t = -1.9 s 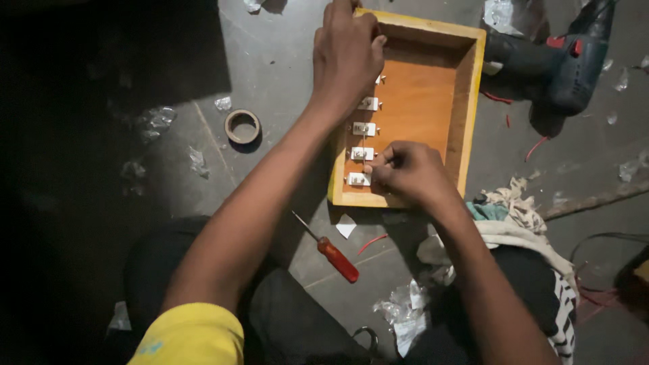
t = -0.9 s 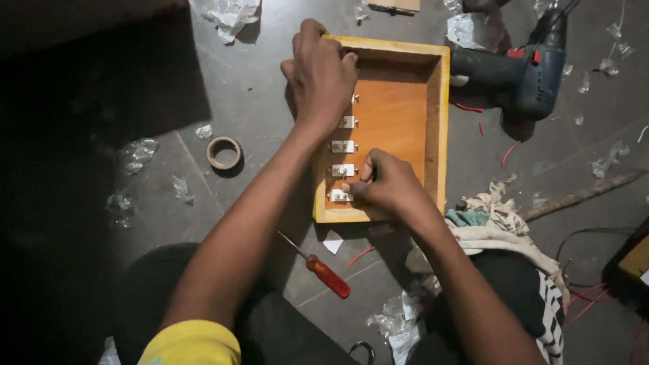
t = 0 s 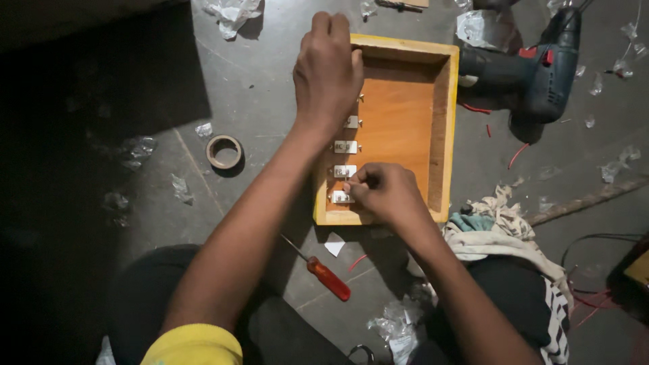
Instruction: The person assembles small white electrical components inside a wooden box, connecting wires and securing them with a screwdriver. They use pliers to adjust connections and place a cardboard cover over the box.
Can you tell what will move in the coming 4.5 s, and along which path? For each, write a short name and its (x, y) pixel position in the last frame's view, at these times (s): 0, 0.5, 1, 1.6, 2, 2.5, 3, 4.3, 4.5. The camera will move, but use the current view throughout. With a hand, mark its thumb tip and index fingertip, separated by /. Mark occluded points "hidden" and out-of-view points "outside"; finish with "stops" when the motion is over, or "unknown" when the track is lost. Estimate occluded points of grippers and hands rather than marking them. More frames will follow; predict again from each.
thin bare wire: (348, 152) (348, 150) (350, 150) (348, 147) (347, 147) (353, 139) stops
left hand: (356, 54)/(344, 32) (354, 57)/(347, 22) (352, 55)/(343, 32) (353, 63)/(342, 43) (356, 58)/(345, 32) (360, 56)/(349, 31) (362, 56)/(348, 27) (348, 77)/(347, 40) (352, 71)/(343, 37)
right hand: (350, 187)/(357, 186) (347, 194)/(354, 189) (349, 190)/(356, 189) (352, 198)/(352, 197) (345, 191)/(350, 193) (349, 191)/(354, 191) (350, 193)/(354, 196) (387, 87)/(387, 78) (363, 65)/(362, 73)

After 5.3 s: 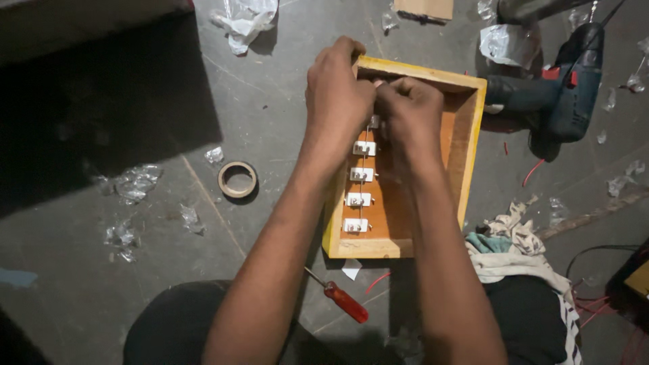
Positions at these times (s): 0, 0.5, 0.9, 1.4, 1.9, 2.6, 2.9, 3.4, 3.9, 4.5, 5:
yellow-edged wooden box: (404, 158) (405, 159) (404, 157) (403, 154) (408, 155) (407, 149) (405, 152) (405, 146) stops
thin bare wire: (363, 162) (366, 162) (358, 166) (361, 159) (363, 157) (360, 152) (363, 153) (363, 150) (362, 148) (360, 151) (365, 153)
left hand: (369, 79)/(357, 49) (365, 72)/(358, 48) (363, 74)/(353, 48) (357, 71)/(355, 51) (357, 73)/(361, 59) (375, 79)/(363, 61) (360, 196)/(322, 147) (359, 197)/(318, 137) stops
right hand: (375, 83)/(376, 99) (378, 84)/(391, 101) (374, 83)/(379, 98) (374, 79)/(377, 92) (369, 155)/(372, 159) (369, 157)/(370, 157) (365, 149)/(369, 156) (365, 149)/(370, 154) (365, 147)/(370, 152) (365, 151)/(373, 156) (368, 151)/(378, 155)

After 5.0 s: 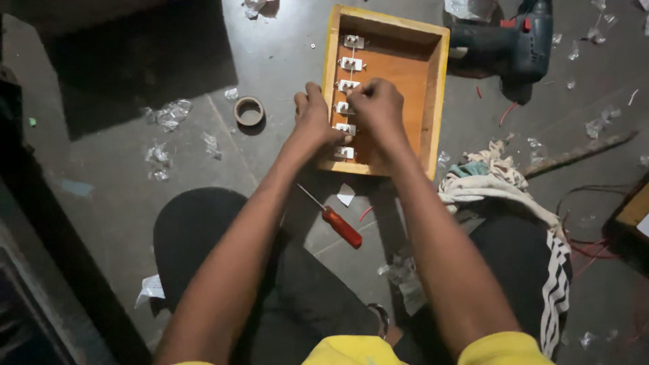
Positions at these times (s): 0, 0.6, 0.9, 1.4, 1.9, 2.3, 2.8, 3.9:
left hand: (350, 141)/(317, 90) (348, 134)/(318, 90) (347, 132)/(315, 83) (341, 127)/(313, 75) (340, 131)/(315, 76) (341, 135)/(318, 82) stops
right hand: (351, 91)/(360, 97) (349, 93)/(356, 101) (368, 42)/(381, 32) (372, 31)/(385, 13) (379, 29)/(386, 13) (381, 36)/(385, 18) (369, 30)/(380, 12) (377, 45)/(378, 17)

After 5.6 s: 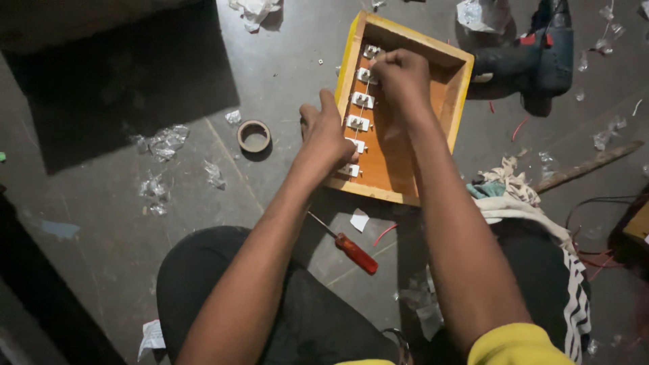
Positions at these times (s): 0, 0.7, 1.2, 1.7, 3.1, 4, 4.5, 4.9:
yellow-edged wooden box: (396, 112) (380, 127) (390, 126) (402, 110) (388, 116) (393, 120) (400, 123) (394, 121)
red-handled screwdriver: (347, 245) (347, 245) (347, 245) (347, 245) (347, 245) (347, 245) (347, 245) (427, 214)
red-handled needle-nose pliers: hidden hidden hidden hidden (386, 17) (416, 96) (414, 134) (414, 134)
left hand: (353, 154)/(327, 94) (342, 157)/(313, 104) (357, 141)/(323, 102) (371, 82)/(339, 56) (353, 90)/(332, 36) (358, 93)/(334, 38) (369, 100)/(338, 47) (359, 163)/(314, 117)
right hand: (372, 62)/(373, 66) (528, 30)/(506, 35) outside outside outside (393, 102)/(400, 89) (362, 290)/(382, 254) (448, 231)/(464, 214)

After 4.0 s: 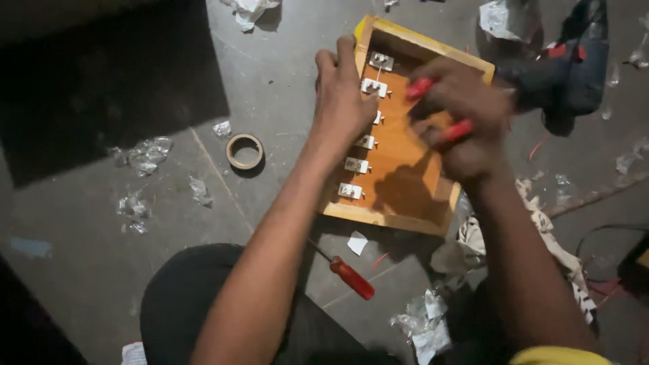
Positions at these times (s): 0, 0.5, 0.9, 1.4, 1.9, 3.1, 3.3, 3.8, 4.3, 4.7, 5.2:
red-handled screwdriver: (343, 271) (343, 271) (442, 243) (402, 207) (403, 202) (401, 218) (399, 208) (406, 208) (406, 213) (408, 211) (408, 218)
red-handled needle-nose pliers: (438, 109) (430, 142) stops
left hand: (371, 96)/(350, 36) (383, 103)/(353, 44) (369, 172)/(324, 119) (384, 182)/(333, 116) (385, 187)/(332, 116) (382, 185)/(334, 111) (380, 184)/(338, 109) (385, 182)/(337, 107) (384, 183)/(337, 107) (382, 181)/(338, 107) (383, 183)/(342, 109)
right hand: (415, 117)/(424, 105) (364, 304)/(387, 268) (462, 260)/(481, 243) (444, 202)/(456, 191) (448, 196)/(459, 184) (402, 210)/(432, 196) (407, 209)/(429, 203) (428, 208)/(446, 204) (420, 221)/(438, 220) (419, 217)/(436, 208) (402, 210)/(444, 217)

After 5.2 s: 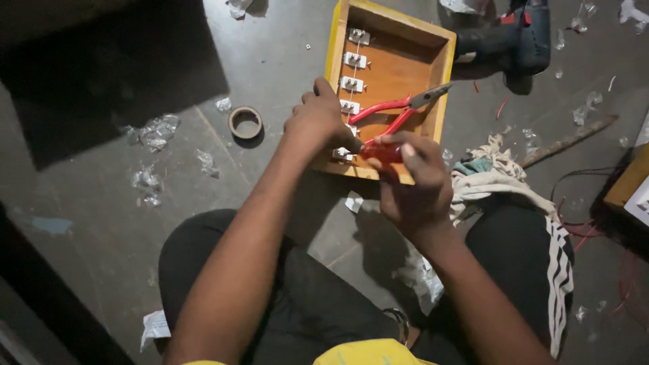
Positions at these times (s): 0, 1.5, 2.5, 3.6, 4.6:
yellow-edged wooden box: (385, 93) (384, 94) (378, 91) (374, 83) (379, 82)
red-handled screwdriver: (377, 152) (375, 149) (356, 143) (352, 144) (368, 125)
left hand: (362, 150)/(319, 87) (363, 150)/(317, 90) (343, 78)/(314, 87) (341, 77)/(317, 80) (355, 117)/(309, 82)
right hand: (374, 154)/(404, 141) (374, 154)/(402, 150) (368, 151)/(378, 134) (390, 162)/(355, 137) (366, 127)/(380, 84)

